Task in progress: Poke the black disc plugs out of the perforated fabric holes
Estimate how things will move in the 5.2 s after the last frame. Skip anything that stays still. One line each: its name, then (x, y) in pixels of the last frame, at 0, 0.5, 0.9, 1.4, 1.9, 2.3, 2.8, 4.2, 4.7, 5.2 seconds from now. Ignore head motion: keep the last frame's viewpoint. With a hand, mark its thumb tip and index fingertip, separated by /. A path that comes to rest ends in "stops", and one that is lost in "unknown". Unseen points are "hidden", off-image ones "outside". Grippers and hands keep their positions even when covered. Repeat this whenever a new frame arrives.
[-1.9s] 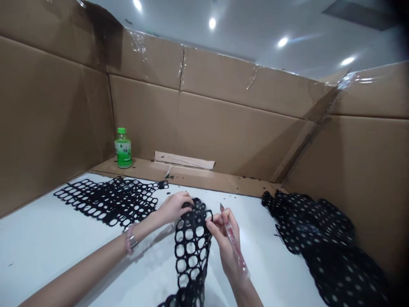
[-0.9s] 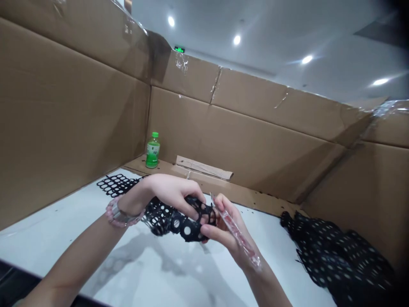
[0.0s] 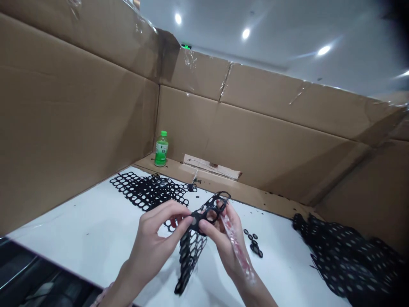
black perforated mesh strip: (197, 232) (207, 244) (236, 273) (245, 286) (248, 271) (242, 276) (232, 278) (235, 270) (247, 256) (254, 263)
red craft knife: (236, 246) (229, 274) outside outside outside outside outside outside outside outside
left hand: (189, 217)/(190, 220) (194, 224)/(196, 234) (213, 208)/(213, 213) (247, 248)/(243, 245) (244, 271)/(254, 263) (237, 250)/(238, 266) (231, 219)/(234, 216) (234, 222)/(236, 217) (236, 268)/(246, 270) (234, 269)/(244, 269)
right hand: (200, 220)/(213, 213) (204, 242)/(222, 230) (268, 282)/(270, 266) (270, 279)/(276, 270) (249, 264)/(256, 261) (252, 268)/(256, 268) (262, 284)/(262, 267) (263, 278)/(263, 271) (258, 274)/(257, 267) (255, 280)/(254, 270)

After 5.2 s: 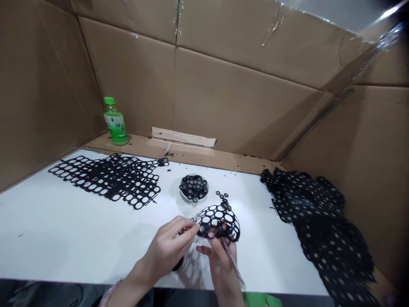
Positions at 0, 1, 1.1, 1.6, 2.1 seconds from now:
black perforated mesh strip: (212, 223) (208, 228) stops
red craft knife: (233, 263) (234, 274) (250, 277) (251, 274) (253, 278)
left hand: (191, 233)/(201, 231) (188, 200)/(190, 209) (188, 179)/(191, 183) (196, 202)/(198, 197) (198, 199)/(198, 201)
right hand: (212, 236)/(214, 227) (215, 236)/(220, 232) (226, 238)/(231, 230) (229, 238)/(233, 230) (228, 239)/(235, 232)

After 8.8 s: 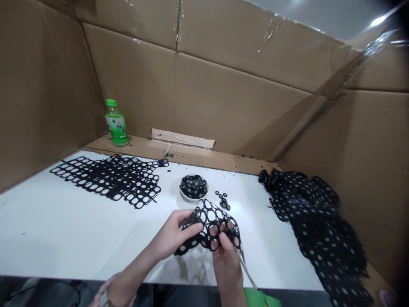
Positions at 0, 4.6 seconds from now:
black perforated mesh strip: (208, 227) (226, 232)
red craft knife: (245, 267) (228, 273)

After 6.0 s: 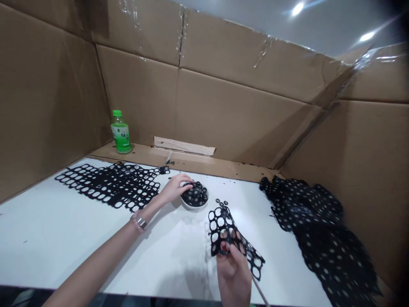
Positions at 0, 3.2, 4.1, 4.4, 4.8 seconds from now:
black perforated mesh strip: (230, 237) (71, 179) stops
red craft knife: (257, 286) hidden (375, 167) (347, 219) (235, 267)
black dotted sheet with disc plugs: hidden hidden (353, 172) (291, 211) (182, 277)
left hand: (192, 183)/(194, 183) (197, 196)/(202, 189) (193, 194)/(201, 190) (218, 247)/(211, 199) (160, 256)/(166, 250)

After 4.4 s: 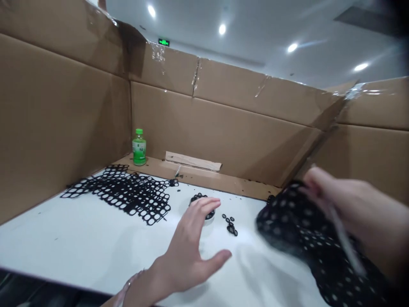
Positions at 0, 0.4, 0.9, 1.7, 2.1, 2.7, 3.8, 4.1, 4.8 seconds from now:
red craft knife: (339, 230) (241, 264) (229, 229) (226, 247) (231, 251) (233, 221) (214, 242) (212, 258) (217, 244)
black dotted sheet with disc plugs: (291, 223) (195, 273) (167, 258) (177, 220) (202, 251) (181, 259) (178, 252) (179, 254) (174, 259)
left hand: (226, 249)/(221, 206) (177, 255)/(180, 252) (154, 256)/(157, 252) (168, 210)/(165, 216) (179, 224)/(184, 226) (190, 228)/(184, 239) (177, 213)/(172, 226) (177, 218)/(176, 229) (182, 229)/(177, 233)
right hand: (298, 193)/(315, 198) (219, 265)/(222, 240) (196, 241)/(213, 218) (197, 223)/(213, 221) (209, 224)/(220, 224) (223, 210)/(221, 216) (199, 227)/(195, 242) (191, 234)/(191, 250) (203, 231)/(199, 249)

